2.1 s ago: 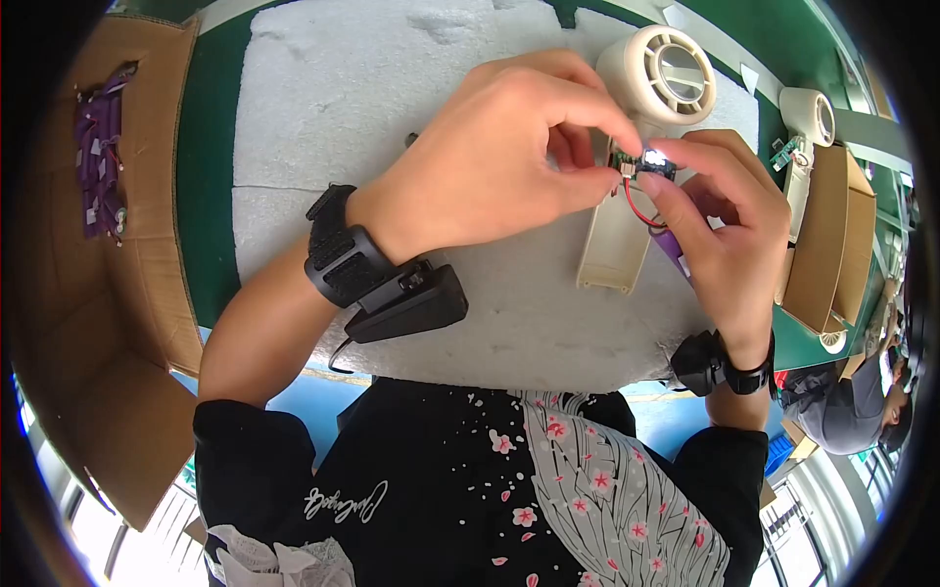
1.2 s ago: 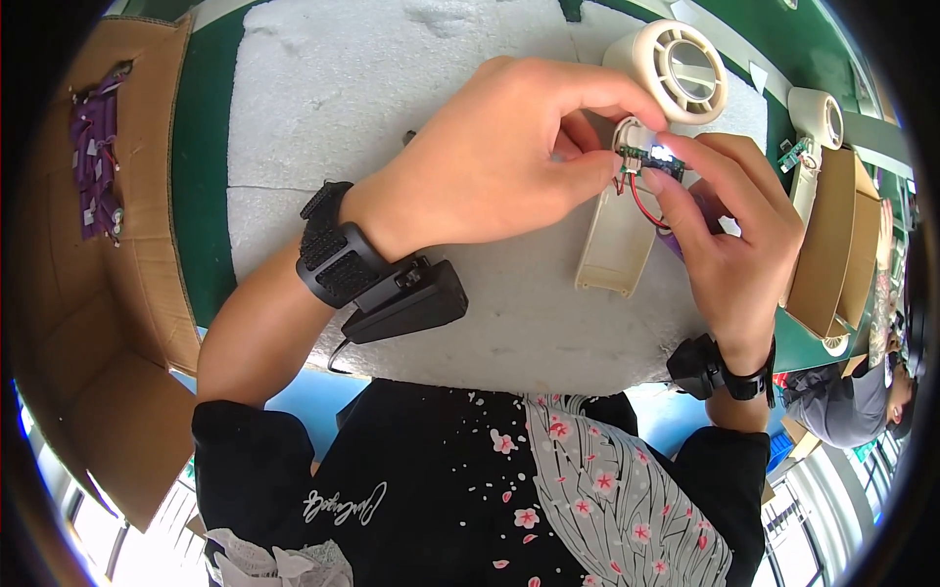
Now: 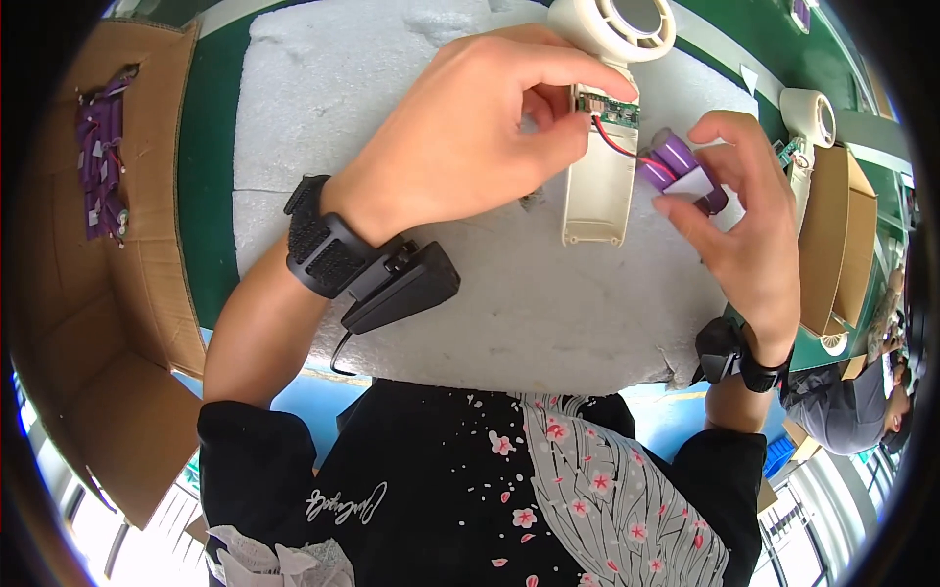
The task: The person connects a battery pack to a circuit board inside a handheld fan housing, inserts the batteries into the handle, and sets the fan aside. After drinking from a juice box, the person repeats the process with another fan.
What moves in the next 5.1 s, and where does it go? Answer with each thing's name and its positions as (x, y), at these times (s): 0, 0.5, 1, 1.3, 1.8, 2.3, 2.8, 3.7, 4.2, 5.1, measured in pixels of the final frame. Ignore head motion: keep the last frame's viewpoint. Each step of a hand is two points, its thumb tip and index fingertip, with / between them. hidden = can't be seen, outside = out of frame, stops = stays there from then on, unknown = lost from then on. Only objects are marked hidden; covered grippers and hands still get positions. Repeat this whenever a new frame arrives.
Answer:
cream handheld fan housing: (605, 114) (616, 70) (638, 78) (630, 92) (618, 102) (599, 96) (608, 85) (627, 73) (592, 75) (572, 82)
purple battery pack: (683, 173) (677, 162) (663, 159) (669, 162) (669, 165) (682, 170) (673, 188) (697, 203) (600, 200) (596, 186)
small green circuit board: (608, 109) (612, 108) (609, 112) (609, 114) (613, 114) (615, 112) (606, 114) (622, 119) stops
white adhesive backing paper: (689, 188) (683, 165) (673, 155) (675, 158) (677, 165) (886, 244) hidden hidden hidden hidden
left hand: (567, 112)/(621, 94) (582, 129)/(627, 100) (578, 130)/(619, 101) (582, 129)/(621, 103) (583, 128)/(625, 101) (591, 128)/(632, 102) (578, 128)/(621, 103) (590, 136)/(627, 104) (580, 129)/(625, 107) (596, 132)/(632, 106)
right hand: (669, 198)/(693, 134) (692, 193)/(700, 177) (675, 192)/(683, 181) (681, 184)/(690, 179) (684, 181)/(691, 166) (894, 257)/(900, 255) (660, 220)/(652, 135) (696, 296)/(661, 113) (600, 271)/(612, 149) (622, 270)/(623, 174)

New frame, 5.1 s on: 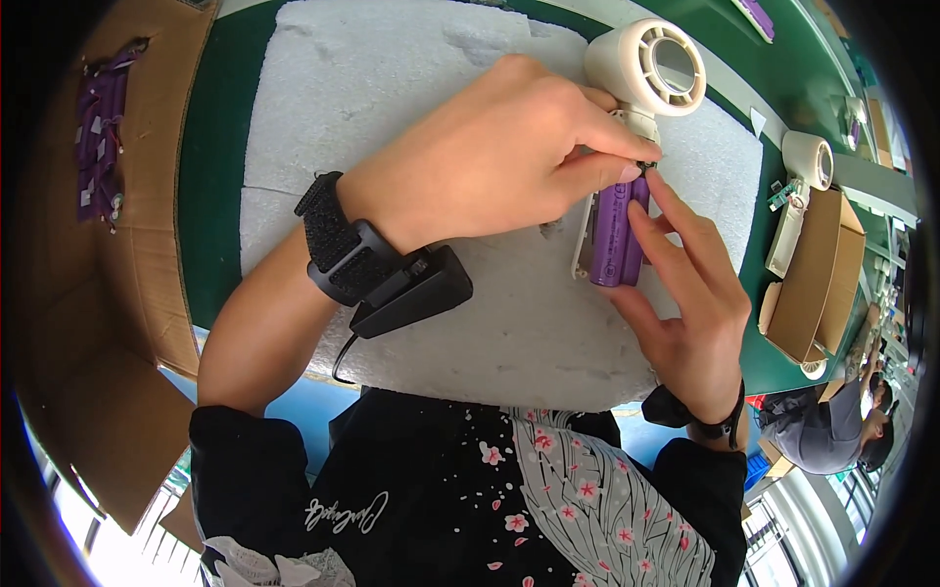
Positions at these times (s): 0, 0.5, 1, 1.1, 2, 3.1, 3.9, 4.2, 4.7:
cream handheld fan housing: (632, 151) (637, 146) (631, 144) (625, 145) (608, 151) outside stops
purple battery pack: (618, 230) (626, 223) (618, 216) (613, 217) (593, 210) outside stops
small green circuit board: (640, 164) (630, 158) (624, 154) (622, 154) (623, 160) hidden hidden hidden hidden
cream handheld fan housing: hidden hidden hidden hidden hidden outside (631, 7) (616, 153) (600, 156)
left hand: (613, 170)/(650, 150) (609, 197)/(636, 151) (624, 210)/(652, 146) (615, 211)/(636, 151) (590, 207)/(644, 149) (612, 103)/(631, 69) outside (114, 138)/(88, 143) (89, 148)/(93, 143)
right hand: (620, 297)/(633, 211) (619, 279)/(644, 232) (612, 269)/(645, 203) (607, 270)/(641, 194) (591, 277)/(622, 184) outside (680, 106)/(686, 106) (612, 265)/(618, 262) (593, 264)/(599, 255)

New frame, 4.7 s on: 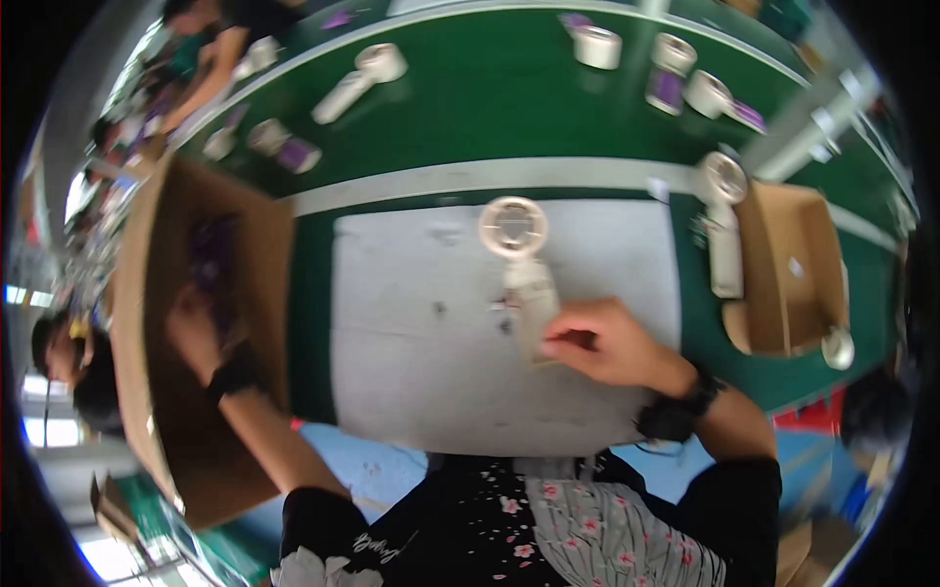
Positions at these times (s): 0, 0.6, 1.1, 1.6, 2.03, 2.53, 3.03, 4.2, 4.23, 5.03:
purple battery pack: hidden (564, 282) (571, 296) (572, 316) (578, 316) (579, 315) (597, 297) (588, 316) (588, 316) (589, 328)
small green circuit board: (504, 304) (511, 299) (516, 294) (525, 305) (510, 288) (522, 286) (523, 287) (503, 291) stops
left hand: (192, 293)/(193, 289) (516, 298)/(508, 246) (523, 325)/(523, 275) (522, 323)/(527, 294) (501, 315)/(529, 301) (518, 314)/(538, 295) (514, 320)/(529, 305) (522, 303)/(530, 294) (522, 303)/(529, 294) (510, 315)/(531, 275)
right hand: (546, 351)/(549, 343) (536, 282)/(543, 255) (547, 304)/(556, 281) (545, 314)/(544, 301) (550, 313)/(547, 299) (547, 310)/(548, 297) (561, 300)/(567, 287) (548, 308)/(542, 291) stops

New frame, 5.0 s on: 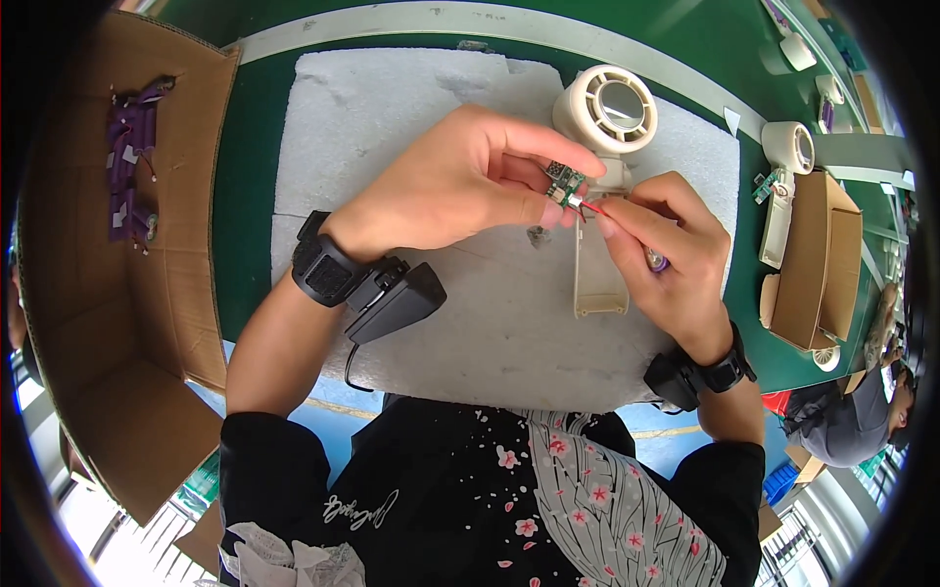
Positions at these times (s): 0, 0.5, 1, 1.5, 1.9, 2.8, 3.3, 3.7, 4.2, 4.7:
purple battery pack: (655, 258) (657, 254) (645, 259) (656, 243) (652, 238) (658, 228) stops
small green circuit board: (564, 183) (579, 175) (586, 175) (597, 181) (598, 187) (610, 181) stops
left hand: (565, 215)/(601, 169) (569, 211)/(594, 161) (566, 210)/(598, 163) (565, 206)/(614, 161) (566, 203)/(617, 168) (561, 193)/(600, 165) stops
right hand: (607, 221)/(605, 203) (606, 222)/(605, 203) (599, 230)/(600, 212) (609, 212)/(626, 166) (605, 210)/(626, 155) (602, 198)/(629, 160) (601, 198)/(630, 162) (602, 198)/(630, 163) (610, 196)/(632, 152) (618, 198)/(631, 153)

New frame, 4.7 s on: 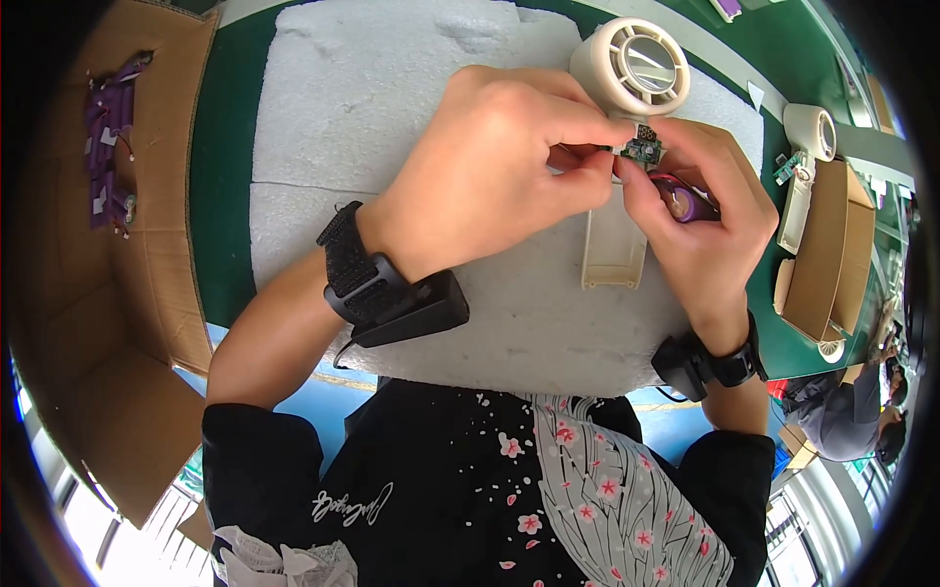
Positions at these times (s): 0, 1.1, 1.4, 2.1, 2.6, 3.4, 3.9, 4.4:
cream handheld fan housing: (621, 154) (621, 155) (619, 156) (619, 154) (622, 155) (608, 138) stops
purple battery pack: (687, 200) (690, 213) (686, 214) (686, 216) (693, 203) (669, 199) stops
small green circuit board: (639, 148) (626, 167) (628, 164) (631, 159) (622, 167) (608, 141) (599, 156) (602, 150)
left hand: (581, 155)/(627, 130) (583, 185)/(624, 135) (586, 176)/(626, 137) (583, 162)/(625, 134) (583, 162)/(643, 155) (578, 162)/(626, 132) (564, 169)/(616, 143) (570, 164)/(620, 136)
right hand: (638, 165)/(656, 117) (637, 187)/(649, 152) (635, 180)/(651, 150) (639, 182)/(653, 146) (639, 175)/(661, 154) (682, 218)/(701, 196) (666, 236)/(669, 220) (668, 225)/(676, 214)

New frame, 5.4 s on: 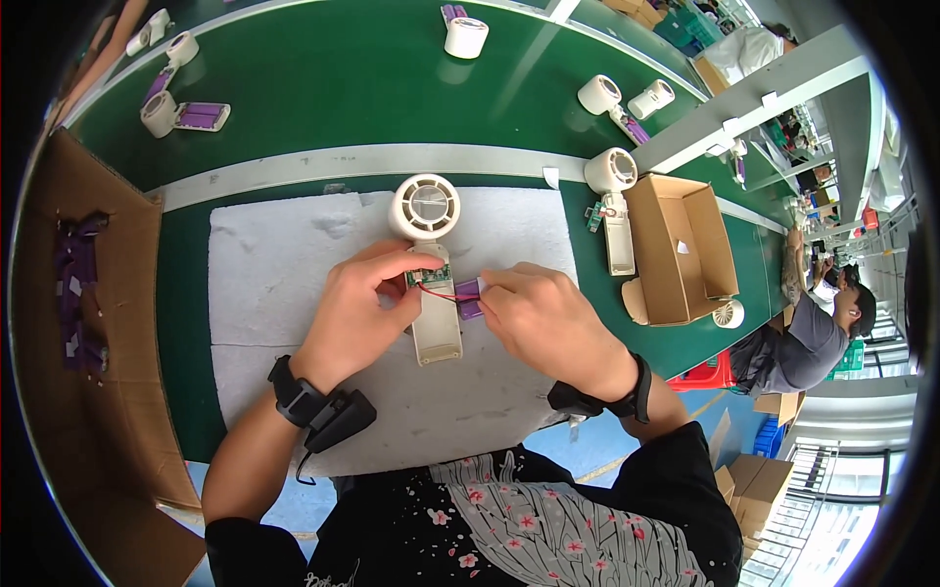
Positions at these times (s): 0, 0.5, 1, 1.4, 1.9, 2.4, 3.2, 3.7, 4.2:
purple battery pack: (477, 296) (481, 297) (482, 294) (495, 291) (489, 306) (486, 327) (449, 340) (445, 338) (441, 332)
small green circuit board: (429, 274) (435, 275) (434, 271) (441, 270) (428, 264) (428, 273) (439, 285) stops
white adhesive backing paper: (482, 286) (489, 285) (491, 284) (702, 215) hidden hidden hidden hidden hidden
right hand: (496, 311)/(505, 306) (503, 298)/(510, 296) (504, 288)/(502, 279) (708, 207)/(713, 189) (498, 331)/(474, 279) (535, 378)/(460, 282) (481, 383)/(447, 311) (477, 383)/(445, 318) (482, 379)/(449, 321)

